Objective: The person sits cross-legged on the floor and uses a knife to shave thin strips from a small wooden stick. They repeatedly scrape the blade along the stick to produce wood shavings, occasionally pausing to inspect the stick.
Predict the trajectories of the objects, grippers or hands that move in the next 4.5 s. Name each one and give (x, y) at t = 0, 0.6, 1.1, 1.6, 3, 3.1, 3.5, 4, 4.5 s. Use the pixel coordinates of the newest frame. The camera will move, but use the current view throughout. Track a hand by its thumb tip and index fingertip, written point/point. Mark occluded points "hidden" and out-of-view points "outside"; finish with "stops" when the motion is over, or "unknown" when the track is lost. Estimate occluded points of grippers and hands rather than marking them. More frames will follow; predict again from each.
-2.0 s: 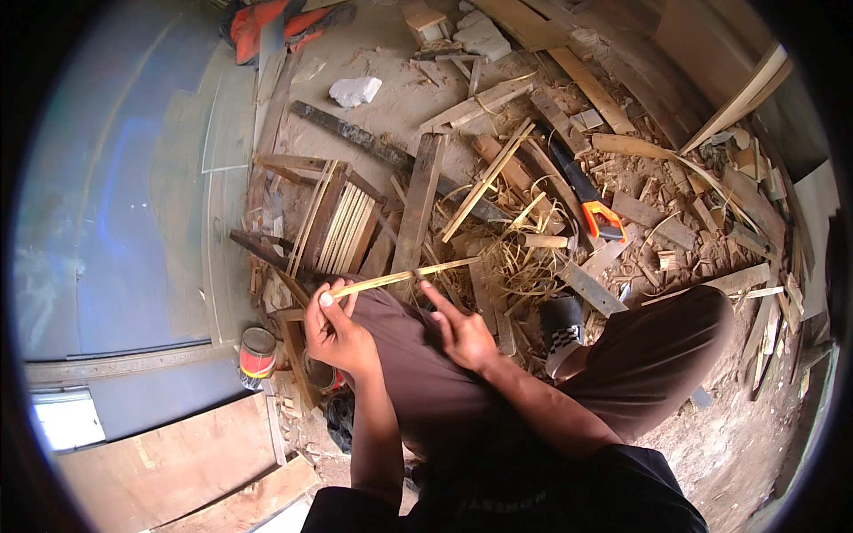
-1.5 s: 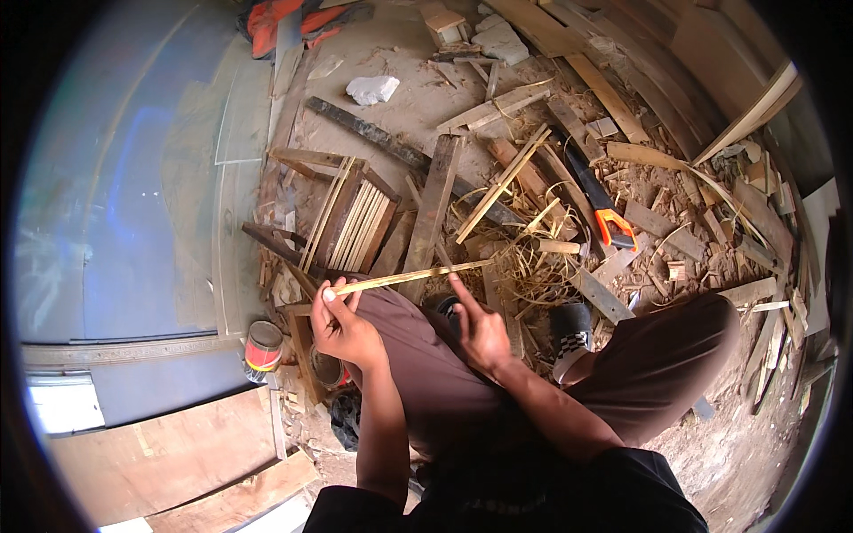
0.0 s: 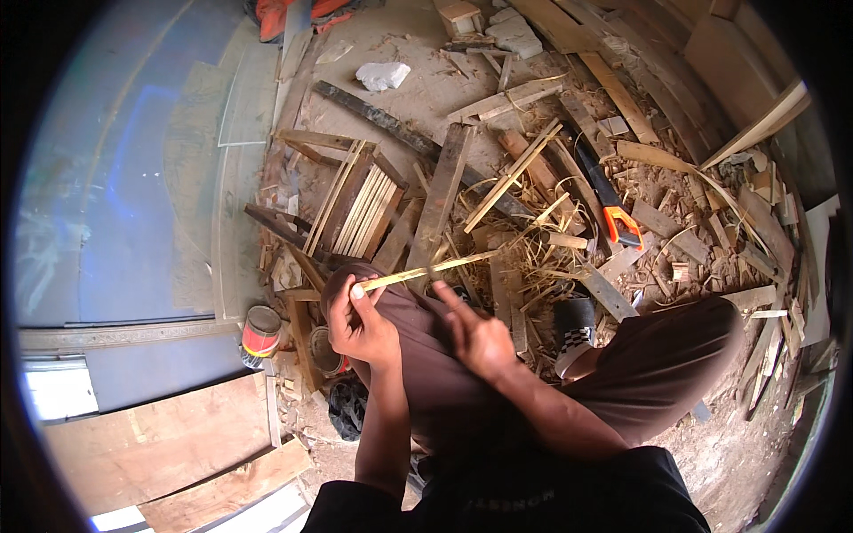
thin bamboo stick: (424, 270) (422, 268) (423, 264) (421, 265) (414, 277) (405, 284) (419, 292) (435, 289) (446, 267)
long knife with wooden handle: (425, 266) (468, 256) (480, 259) (498, 267) (515, 279) (513, 277) (527, 254) (507, 279) (510, 273)
left hand: (352, 287)/(347, 275) (346, 282)/(343, 271) (343, 278)/(342, 268) (339, 279)/(339, 274) (349, 275)/(351, 272) (328, 289)/(335, 282) (344, 282)/(388, 281) (349, 293)/(388, 312) (359, 274)/(405, 292)
right hand: (452, 324)/(442, 289) (485, 298)/(483, 268) (484, 302)/(486, 273) (506, 300)/(507, 276) (528, 306)/(533, 308) (527, 304)/(532, 308) (538, 286)/(528, 315) (520, 305)/(522, 325) (518, 295)/(519, 319)

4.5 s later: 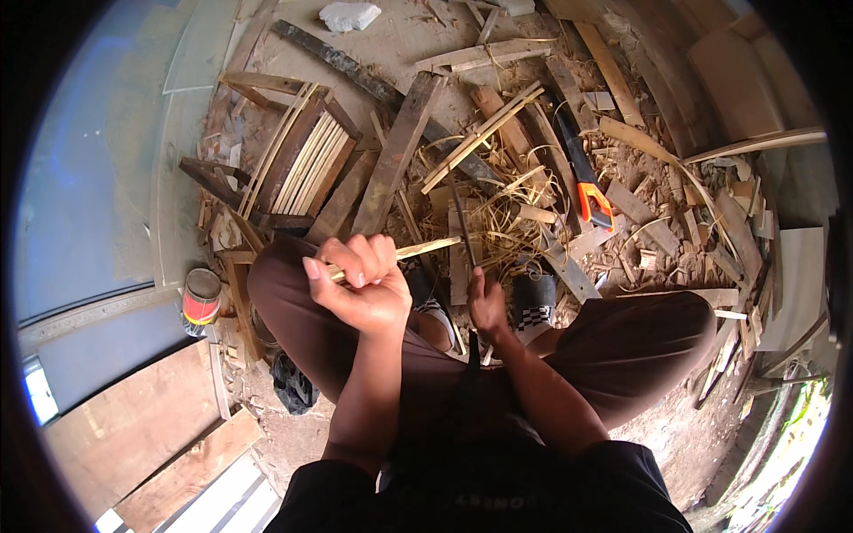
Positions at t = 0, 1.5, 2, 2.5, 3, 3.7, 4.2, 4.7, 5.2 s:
thin bamboo stick: (404, 252) (426, 253) (430, 257) (404, 269) (410, 257) (403, 241) (393, 240) (381, 242) (382, 225)
long knife with wooden handle: (468, 244) (483, 234) (475, 235) (470, 239) (451, 248) (440, 240) (464, 245) (450, 234) (453, 232)
left hand: (294, 261)/(351, 281) (317, 261)/(374, 279) (335, 267)/(382, 288) (289, 316)/(348, 315) (318, 295)/(374, 291) (296, 263)/(358, 264) (277, 260)/(338, 258) (267, 273)/(329, 270) (267, 255)/(331, 253)
right hand: (477, 269)/(475, 293) (491, 265)/(480, 286) (483, 260)/(478, 282) (479, 264)/(476, 287) (464, 271)/(464, 281) (456, 276)/(455, 284) (470, 268)/(466, 294) (458, 255)/(454, 269) (457, 250)/(452, 267)

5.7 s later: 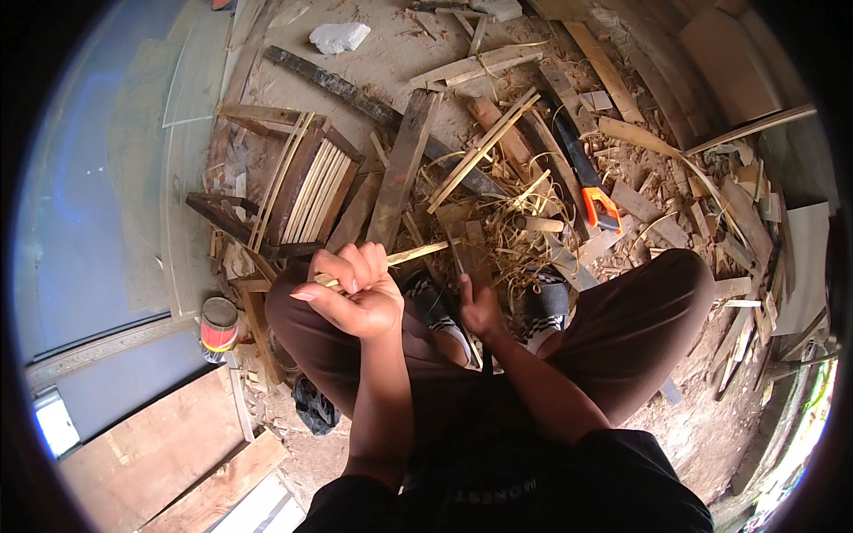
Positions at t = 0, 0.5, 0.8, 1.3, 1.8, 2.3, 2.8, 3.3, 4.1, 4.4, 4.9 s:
thin bamboo stick: (391, 263) (393, 267) (388, 268) (400, 284) (392, 278) (387, 273) (392, 271) (377, 270) (377, 275) (371, 271) (329, 185)
long knife with wooden handle: (454, 253) (473, 264) (474, 263) (452, 258) (467, 262) (452, 267) (445, 262) (478, 274) (467, 278) (478, 282) (499, 270)
right hand: (469, 272)/(464, 282) (477, 282)/(475, 301) (480, 281)/(478, 298) (462, 284)/(457, 293) (472, 280)/(469, 296) (463, 292)/(460, 301) (467, 297)/(463, 310) (478, 293)/(481, 310) (481, 304)/(482, 324) (485, 308)/(491, 324) (506, 292)/(503, 316)

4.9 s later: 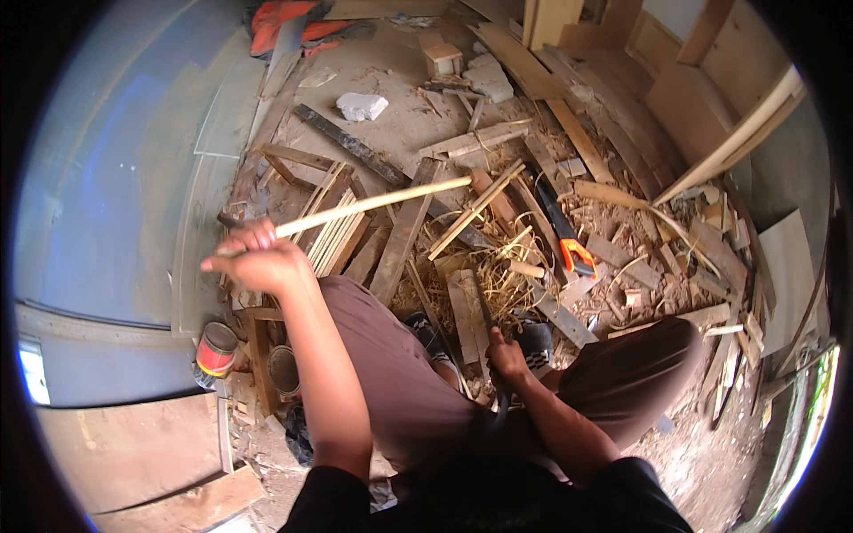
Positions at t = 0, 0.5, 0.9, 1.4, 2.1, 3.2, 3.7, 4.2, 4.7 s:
thin bamboo stick: (363, 205) (424, 204) (440, 198) (432, 201) (424, 106) (420, 229) (409, 274) (417, 290) (426, 299)
long knife with wooden handle: (485, 309) (666, 151) (594, 163) (588, 166) (548, 183) (552, 188) (544, 187) (539, 190) (434, 303)
left hand: (202, 273)/(242, 255) (258, 215)/(280, 218) (268, 206)/(283, 219) (262, 213)/(278, 210) (497, 180)/(506, 179) (393, 195)/(405, 214) (361, 239)/(374, 261) (352, 267)/(382, 305) (368, 299)/(400, 332)
right hand: (491, 327)/(489, 352) (628, 182)/(624, 199) (573, 185)/(574, 203) (566, 196)/(565, 201) (531, 205)/(529, 200) (544, 173)/(542, 174) (533, 171)/(531, 174) (525, 190)/(514, 198) (461, 349)/(452, 375)

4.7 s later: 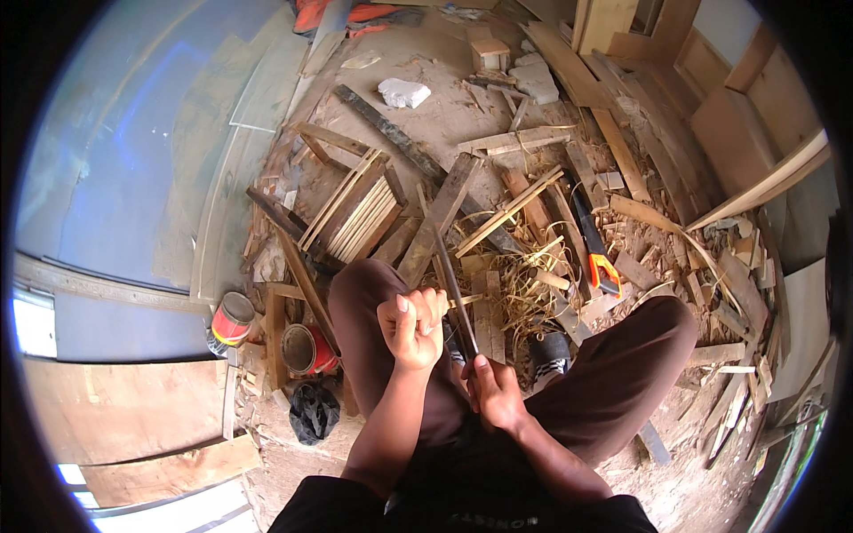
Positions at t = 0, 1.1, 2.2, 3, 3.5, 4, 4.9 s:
thin bamboo stick: (449, 304) (435, 291) (436, 286) (445, 287) stops
long knife with wooden handle: (457, 304) (435, 273) (467, 290) (444, 272) (449, 270) (455, 287) (462, 281)
left hand: (391, 297)/(419, 333) (359, 287)/(396, 316) (358, 273)/(394, 303) (377, 276)/(410, 308) (384, 277)/(408, 309) (381, 273)/(405, 306) (388, 274)/(397, 308)
right hand: (478, 354)/(464, 378) (448, 331)/(444, 346) (475, 318)/(468, 347) (460, 323)/(456, 336) (462, 322)/(459, 331) (464, 328)/(464, 336) (470, 314)/(466, 334)

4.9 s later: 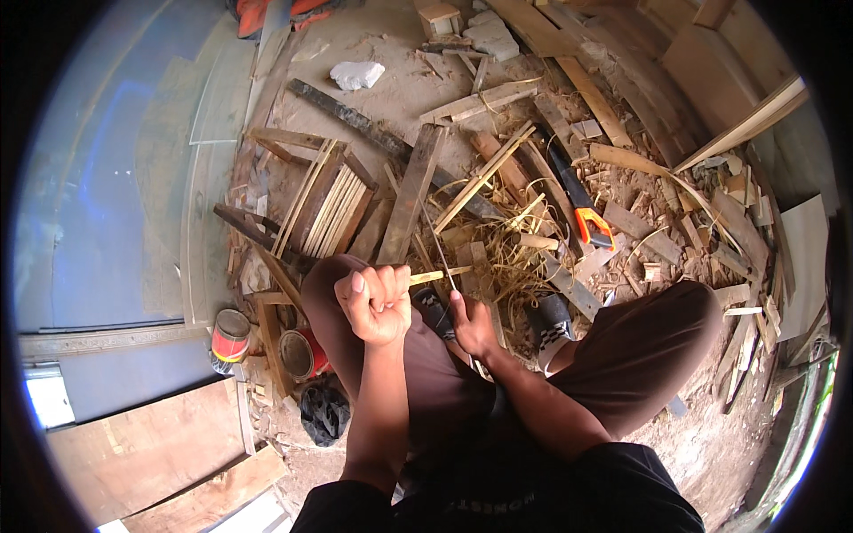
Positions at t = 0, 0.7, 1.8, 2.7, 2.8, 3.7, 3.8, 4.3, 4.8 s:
thin bamboo stick: (418, 278) (423, 285) (414, 281) (433, 279) (435, 277) (410, 275) (414, 274) (406, 272) (403, 268)
long knife with wooden handle: (443, 260) (456, 282) (434, 284) (462, 277) (444, 261) (419, 248) (409, 255) (444, 276) (470, 275)
left hand: (350, 277)/(370, 308) (360, 287)/(372, 314) (333, 280)/(360, 311) (371, 281)/(383, 312) (369, 283)/(390, 312) (331, 277)/(362, 307) (332, 275)/(363, 305) (314, 269)/(348, 297) (308, 265)/(341, 290)
right hand: (456, 293)/(456, 314) (463, 312)/(456, 341) (449, 325)/(448, 338) (467, 298)/(466, 338) (455, 298)/(453, 328) (434, 301)/(433, 317) (430, 309)/(428, 319) (455, 300)/(448, 323) (476, 299)/(469, 327)

